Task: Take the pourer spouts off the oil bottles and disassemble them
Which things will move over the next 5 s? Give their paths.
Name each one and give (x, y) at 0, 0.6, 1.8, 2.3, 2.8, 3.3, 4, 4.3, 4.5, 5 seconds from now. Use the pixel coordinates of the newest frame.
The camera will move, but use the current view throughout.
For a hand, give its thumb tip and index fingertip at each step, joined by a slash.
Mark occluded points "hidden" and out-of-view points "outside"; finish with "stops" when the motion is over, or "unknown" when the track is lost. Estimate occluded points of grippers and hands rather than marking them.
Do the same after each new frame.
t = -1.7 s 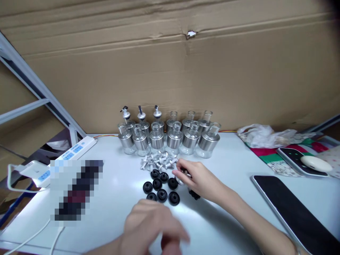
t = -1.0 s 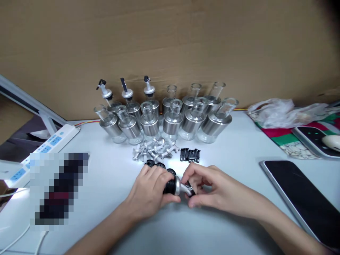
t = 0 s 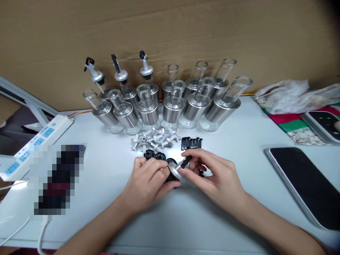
silver pourer spout body: (175, 170) (174, 181) (172, 180) (170, 179) (169, 178) (168, 176) (169, 172) (168, 170) (173, 170) (173, 168)
black spout lever: (185, 162) (181, 178) (213, 142) (210, 147) (206, 150) stops
small black spout cap: hidden hidden (181, 167) (179, 166) (177, 164) (176, 162) (176, 160) (174, 158) (183, 160) (192, 165)
black round spout stopper: (169, 172) hidden hidden hidden hidden hidden hidden hidden hidden (158, 165)
black smartphone with silver edge: (305, 185) (305, 185) (305, 185) (305, 185) (305, 185) (306, 179) (314, 186) stops
left hand: (178, 180)/(172, 173) (190, 197)/(175, 180) (180, 192)/(173, 174) (178, 190)/(172, 173) (176, 186)/(172, 172) (175, 184)/(171, 171) (178, 178)/(170, 166) (175, 175)/(165, 166) (175, 175)/(171, 165) (170, 169)/(173, 163)
right hand: (179, 166)/(181, 159) (176, 183)/(174, 171) (217, 142)/(223, 148) (214, 142)/(215, 149) (244, 148)/(237, 141) (273, 160)/(298, 151) (217, 157)/(212, 148) (181, 169)/(177, 167) (185, 168)/(179, 162) (192, 162)/(199, 176)

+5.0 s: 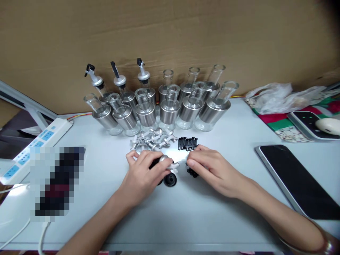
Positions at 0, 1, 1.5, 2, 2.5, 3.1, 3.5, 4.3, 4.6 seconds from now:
small black spout cap: (188, 163) (199, 168) (202, 173) (198, 168) (197, 171) (197, 170) (197, 170) hidden hidden
right hand: (188, 160)/(194, 173) (203, 167)/(193, 168) (209, 174)/(204, 175) (205, 169)/(197, 170) (201, 176)/(189, 165) (197, 173)/(189, 166) (197, 173)/(191, 168) stops

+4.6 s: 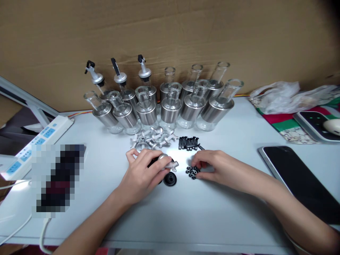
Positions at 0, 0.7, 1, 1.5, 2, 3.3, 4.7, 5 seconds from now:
silver pourer spout body: (171, 164) (171, 163) (171, 164) (171, 164) (171, 164) (169, 191) (173, 170) (173, 169)
black round spout stopper: (155, 162) (155, 162) (155, 162) (154, 162) (154, 163) hidden (184, 169) (184, 168)
left hand: (165, 165)/(169, 160) (165, 165)/(170, 160) (165, 165)/(169, 160) (164, 164)/(169, 160) (166, 166)/(170, 160) (174, 177)/(177, 181) (170, 170)/(170, 169) (170, 169)/(170, 169)
right hand: (196, 174)/(193, 170) (194, 181)/(189, 168) (195, 180)/(188, 168) (190, 183)/(187, 167) (191, 158)/(190, 165) (178, 178)/(169, 179) (190, 169)/(195, 172) (188, 170)/(186, 168)

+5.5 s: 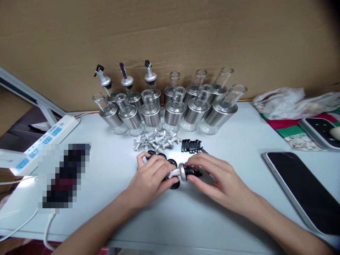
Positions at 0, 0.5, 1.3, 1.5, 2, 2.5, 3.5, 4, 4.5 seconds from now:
silver pourer spout body: (178, 172) (179, 173) (185, 196) (183, 189) (182, 189) (180, 185) (154, 141) hidden hidden
black round spout stopper: (189, 171) (189, 170) (195, 191) (194, 188) (194, 191) (191, 186) (194, 168) (185, 178) (171, 175)
left hand: (178, 176)/(175, 171) (181, 182)/(175, 172) (183, 214)/(167, 190) (179, 199)/(167, 188) (171, 185)/(165, 192) (167, 172)/(158, 194) (154, 141)/(153, 130) (147, 150)/(150, 151) (147, 151)/(151, 151)
right hand: (189, 173)/(186, 170) (190, 173)/(184, 169) (189, 196)/(192, 188) (188, 190)/(191, 186) (194, 193)/(191, 195) (198, 181)/(191, 187) (200, 171)/(193, 170) (192, 181)/(179, 177) (180, 181)/(171, 176)

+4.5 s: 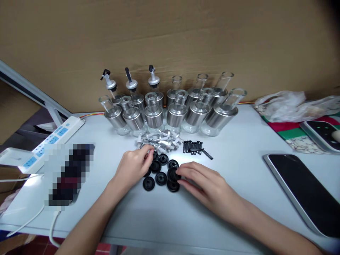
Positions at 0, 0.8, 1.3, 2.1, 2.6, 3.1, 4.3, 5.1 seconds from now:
black round spout stopper: (174, 174) (169, 170) (170, 172) (169, 174) (166, 178) stops
glass oil bottle with steel sleeve: (155, 99) (155, 99) (155, 99) (155, 99) (155, 99) (155, 99) (155, 99) (151, 59)
silver pourer spout with black lever and stopper: (153, 78) (153, 78) (153, 78) (153, 78) (153, 78) (153, 78) (153, 78) outside
left hand: (150, 152)/(153, 152) (160, 160)/(157, 163) (163, 162)/(157, 166) (162, 161)/(158, 166) (163, 162)/(159, 166) (162, 162)/(159, 167) (156, 160)/(156, 165) (123, 114)/(130, 99)
right hand: (182, 180)/(174, 176) (178, 180)/(165, 173) (176, 176)/(171, 175) (175, 176)/(167, 170) (176, 183)/(173, 164) (177, 190)/(169, 165) (177, 133)/(169, 126) outside

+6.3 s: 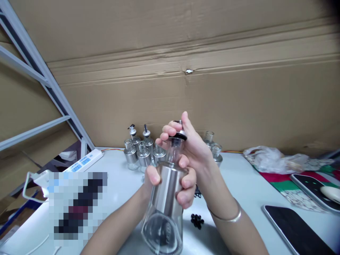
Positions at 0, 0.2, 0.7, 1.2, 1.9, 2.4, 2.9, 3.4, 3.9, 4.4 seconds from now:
glass oil bottle with steel sleeve: (166, 198) (162, 186) (153, 149) (160, 148) (162, 148) (162, 144) stops
silver pourer spout with black lever and stopper: (178, 132) (181, 129) (204, 120) (208, 118) (219, 123) (221, 124) (214, 122) (159, 172) (179, 210) (180, 227)
left hand: (159, 162)/(188, 164) (159, 157)/(181, 158) (165, 146)/(156, 134) (168, 147)/(161, 136) (169, 151)/(163, 141) (169, 161)/(167, 148) (167, 155)/(164, 140) (170, 178)/(169, 164) (185, 220)/(174, 216) (189, 233)/(173, 224)
right hand: (191, 101)/(178, 130) (199, 105)/(178, 129) (205, 104)/(193, 121) (212, 101)/(198, 117) (224, 104)/(207, 123) (227, 103)/(210, 124) (200, 107)/(193, 119) (154, 165)/(152, 173) (178, 201)/(186, 207) (192, 198)/(197, 220)

